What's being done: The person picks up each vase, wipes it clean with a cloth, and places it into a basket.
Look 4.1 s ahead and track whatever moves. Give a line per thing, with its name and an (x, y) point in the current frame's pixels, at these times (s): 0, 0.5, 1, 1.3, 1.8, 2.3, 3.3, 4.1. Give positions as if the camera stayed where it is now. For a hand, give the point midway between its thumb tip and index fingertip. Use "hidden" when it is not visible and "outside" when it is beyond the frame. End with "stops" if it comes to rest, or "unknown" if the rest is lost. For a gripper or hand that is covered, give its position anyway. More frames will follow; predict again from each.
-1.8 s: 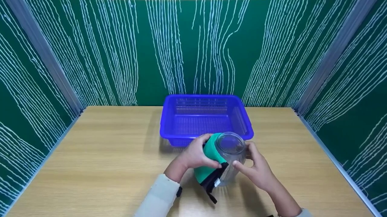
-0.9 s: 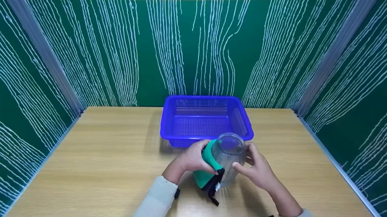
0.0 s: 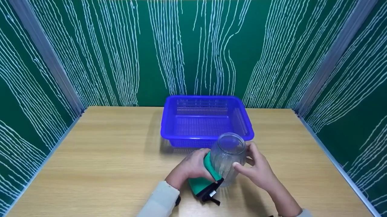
green cloth with black trim: (207, 180) (206, 182) (206, 182) (206, 182) (204, 181) (206, 174) (209, 159) (213, 160)
left hand: (224, 167) (225, 170) (224, 171) (224, 171) (223, 170) (223, 160) (225, 143) (231, 143)

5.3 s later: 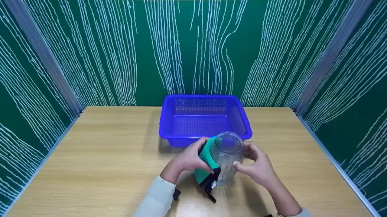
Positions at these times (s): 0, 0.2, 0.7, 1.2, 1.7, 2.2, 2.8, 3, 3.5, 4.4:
green cloth with black trim: (207, 167) (206, 170) (204, 177) (203, 179) (204, 175) (205, 168) (208, 159) (208, 158) (209, 160) (207, 163)
left hand: (222, 156) (221, 159) (221, 166) (220, 169) (221, 161) (221, 154) (226, 144) (225, 140) (228, 143) (224, 149)

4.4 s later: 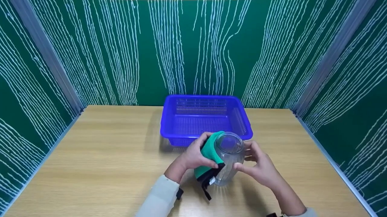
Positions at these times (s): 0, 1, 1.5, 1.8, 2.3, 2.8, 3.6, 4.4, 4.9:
green cloth with black trim: (209, 163) (206, 178) (205, 181) (205, 181) (204, 180) (206, 169) (212, 158) (212, 162) (211, 164)
left hand: (226, 149) (222, 165) (221, 169) (222, 170) (221, 167) (222, 158) (228, 141) (228, 148) (227, 150)

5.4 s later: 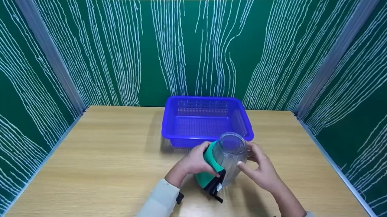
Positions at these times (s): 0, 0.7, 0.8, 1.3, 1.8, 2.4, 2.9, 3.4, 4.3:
green cloth with black trim: (209, 171) (208, 178) (208, 179) (208, 180) (208, 180) (208, 180) (209, 169) (212, 164) (214, 159)
left hand: (226, 159) (225, 167) (225, 167) (224, 169) (224, 170) (225, 168) (225, 157) (227, 150) (233, 142)

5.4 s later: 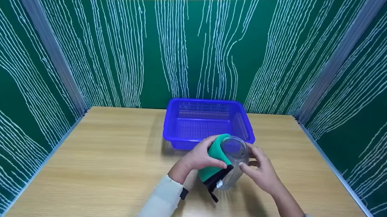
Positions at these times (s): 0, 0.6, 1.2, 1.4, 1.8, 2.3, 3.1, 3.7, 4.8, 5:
green cloth with black trim: (215, 164) (214, 166) (212, 169) (213, 171) (212, 173) (209, 180) (208, 184) (207, 184) (212, 165) (213, 163)
left hand: (233, 149) (231, 151) (229, 156) (229, 159) (228, 161) (226, 169) (226, 172) (225, 172) (228, 150) (230, 147)

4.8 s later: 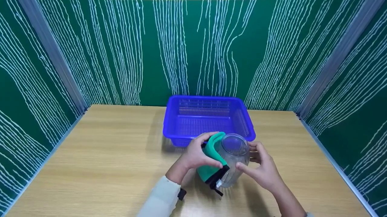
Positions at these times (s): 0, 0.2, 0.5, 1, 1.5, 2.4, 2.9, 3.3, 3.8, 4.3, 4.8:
green cloth with black trim: (212, 162) (213, 160) (215, 157) (216, 160) (217, 161) (211, 170) (209, 177) (208, 180) (207, 182) (206, 181) (207, 179)
left hand: (229, 147) (230, 144) (231, 141) (234, 143) (232, 145) (227, 158) (227, 167) (226, 171) (224, 174) (226, 172) (225, 165)

